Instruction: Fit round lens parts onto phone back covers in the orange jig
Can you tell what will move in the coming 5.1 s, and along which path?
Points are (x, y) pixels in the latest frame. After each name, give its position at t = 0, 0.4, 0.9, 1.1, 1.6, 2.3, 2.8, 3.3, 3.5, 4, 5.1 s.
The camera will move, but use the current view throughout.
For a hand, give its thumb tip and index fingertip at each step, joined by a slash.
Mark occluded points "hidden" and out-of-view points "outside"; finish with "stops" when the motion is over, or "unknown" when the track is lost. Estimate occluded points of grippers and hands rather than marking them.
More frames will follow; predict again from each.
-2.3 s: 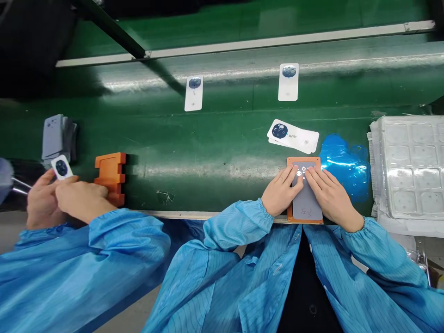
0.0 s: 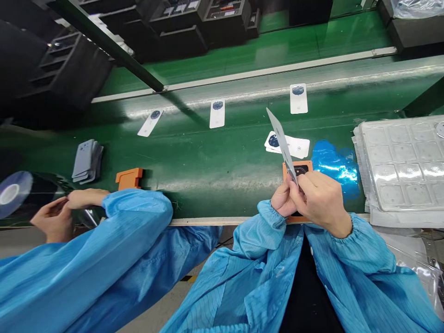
white phone back cover with grey inside and red marking: (282, 146) (282, 191) (250, 224) (248, 232) (249, 238) (253, 219) (251, 233) (249, 235) (251, 224) (350, 171) (321, 136)
left hand: (291, 173)/(304, 180) (294, 202)/(292, 195) (296, 213)/(300, 199) (303, 193)/(306, 182) (315, 220)/(310, 204) (306, 219)/(306, 197) (290, 203)/(295, 213) (309, 224)/(308, 207) (309, 217)/(308, 198) (318, 196)/(307, 184) (294, 144)/(291, 144)
right hand: (293, 181)/(297, 192) (301, 199)/(301, 204) (305, 217)/(300, 220) (306, 219)/(300, 223) (306, 219)/(299, 226) (307, 213)/(306, 220) (309, 218)/(310, 230) (309, 216)/(315, 233) (309, 211)/(309, 220) (315, 188)/(324, 184) (301, 145)/(308, 141)

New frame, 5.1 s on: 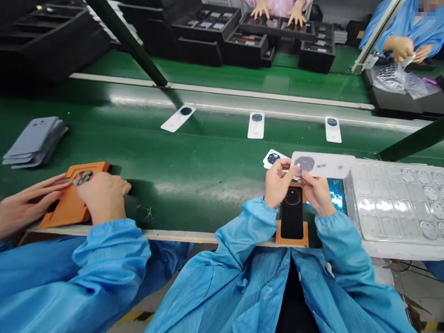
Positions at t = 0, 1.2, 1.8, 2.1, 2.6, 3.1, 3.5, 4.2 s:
white phone back cover with grey inside and red marking: (322, 166) (326, 129) stops
white phone back cover with grey inside: (333, 130) (317, 149) (271, 158) (279, 156) (254, 154) (249, 155) (257, 162) (300, 179)
round white lens part: hidden hidden hidden hidden (311, 194) (291, 195) (290, 195) (295, 196)
left hand: (298, 168)/(294, 167) (291, 172)/(290, 157) (269, 167)/(267, 164) (276, 163)/(272, 160) (267, 160)/(268, 160) (266, 159)/(269, 159) (276, 166)/(274, 168) (287, 185)/(296, 179)
right hand: (303, 170)/(308, 167) (326, 161)/(330, 166) (398, 177)/(403, 177) unknown

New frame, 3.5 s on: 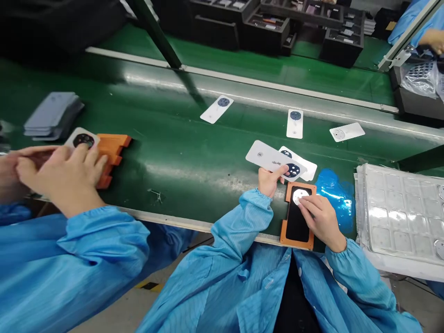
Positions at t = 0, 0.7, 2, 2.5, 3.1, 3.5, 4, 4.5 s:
white phone back cover with grey inside: (275, 161) (311, 185) (326, 187) (293, 177) (310, 212) (306, 212) stops
left hand: (290, 165)/(286, 166) (300, 187)/(309, 181) (315, 197)/(319, 184) (281, 180)/(284, 170) (295, 215)/(309, 208) (291, 205)/(297, 201) (290, 213)/(295, 208) (288, 216)/(295, 208)
right hand: (302, 206)/(296, 201) (321, 187)/(316, 186) (323, 186)/(320, 190) (345, 201)/(344, 201) (316, 216)/(305, 204) (309, 208)/(300, 199) (310, 220)/(302, 203) (310, 222)/(304, 202)

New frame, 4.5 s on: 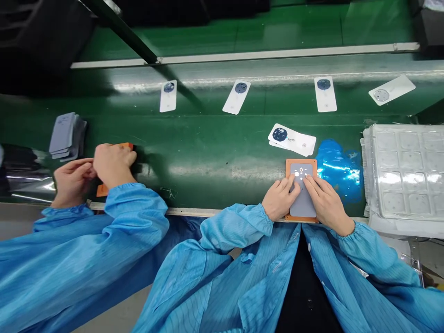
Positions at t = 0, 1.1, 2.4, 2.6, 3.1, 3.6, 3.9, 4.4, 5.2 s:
white phone back cover with grey inside: (302, 191) (302, 192) (308, 190) (309, 191) (310, 190) (310, 191) (310, 190) (306, 183) (300, 179)
round white lens part: hidden hidden hidden hidden hidden hidden hidden (322, 171) (315, 177)
left hand: (290, 194)/(296, 185) (309, 176)/(306, 165) (314, 173)/(312, 163) (315, 173)/(312, 163) (312, 175)/(313, 164) (311, 175)/(313, 164) (312, 174)/(314, 160) (322, 183)/(321, 173) (311, 175)/(305, 164)
right hand: (312, 197)/(303, 178) (310, 199)/(304, 184) (322, 177)/(319, 173) (313, 174)/(317, 176) (314, 176)/(318, 177) (312, 175)/(318, 177) (313, 174)/(319, 175) (321, 167)/(325, 162) (315, 172)/(318, 171)

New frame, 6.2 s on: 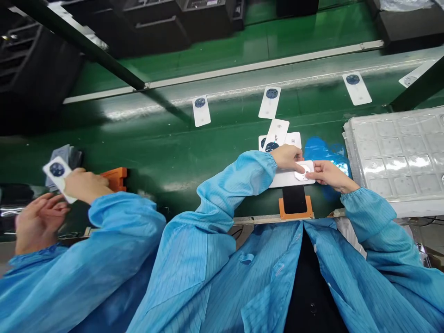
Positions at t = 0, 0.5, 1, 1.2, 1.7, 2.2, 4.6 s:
white phone back cover with grey inside: (292, 175) (293, 166) (296, 166) (299, 164) (324, 151) (323, 83) (366, 76)
round white lens part: (302, 172) (303, 161) (303, 161) (311, 157) (329, 104) (342, 66) hidden
left hand: (302, 172)/(297, 163) (301, 173)/(299, 160) (303, 174)/(304, 159) (308, 166)/(302, 162) (305, 165)/(308, 163) (272, 85)/(268, 81) unknown
right hand: (303, 175)/(307, 171) (303, 173)/(308, 160) (302, 172)/(310, 164) (308, 162)/(314, 165) (324, 166)/(324, 169) (345, 70)/(352, 70) (321, 176)/(320, 174)

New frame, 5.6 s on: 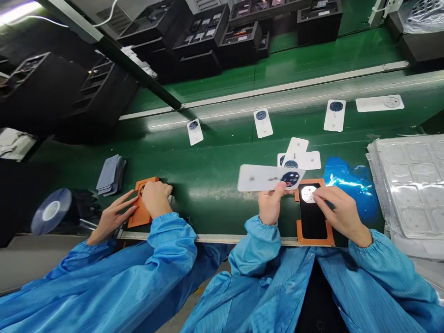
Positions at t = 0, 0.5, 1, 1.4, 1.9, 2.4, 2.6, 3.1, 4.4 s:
white phone back cover with grey inside: (271, 179) (296, 191) (300, 194) (308, 184) (309, 190) (282, 176) (289, 187) (313, 211) (313, 211)
left hand: (286, 182)/(284, 178) (296, 196)/(308, 183) unknown
right hand: (314, 198)/(310, 196) (313, 187)/(310, 188) (316, 187)/(311, 186) (316, 187)/(312, 186) (319, 184)/(313, 186) (346, 175)/(348, 184) (358, 179)/(358, 186) (326, 208)/(314, 200) (323, 215)/(310, 196)

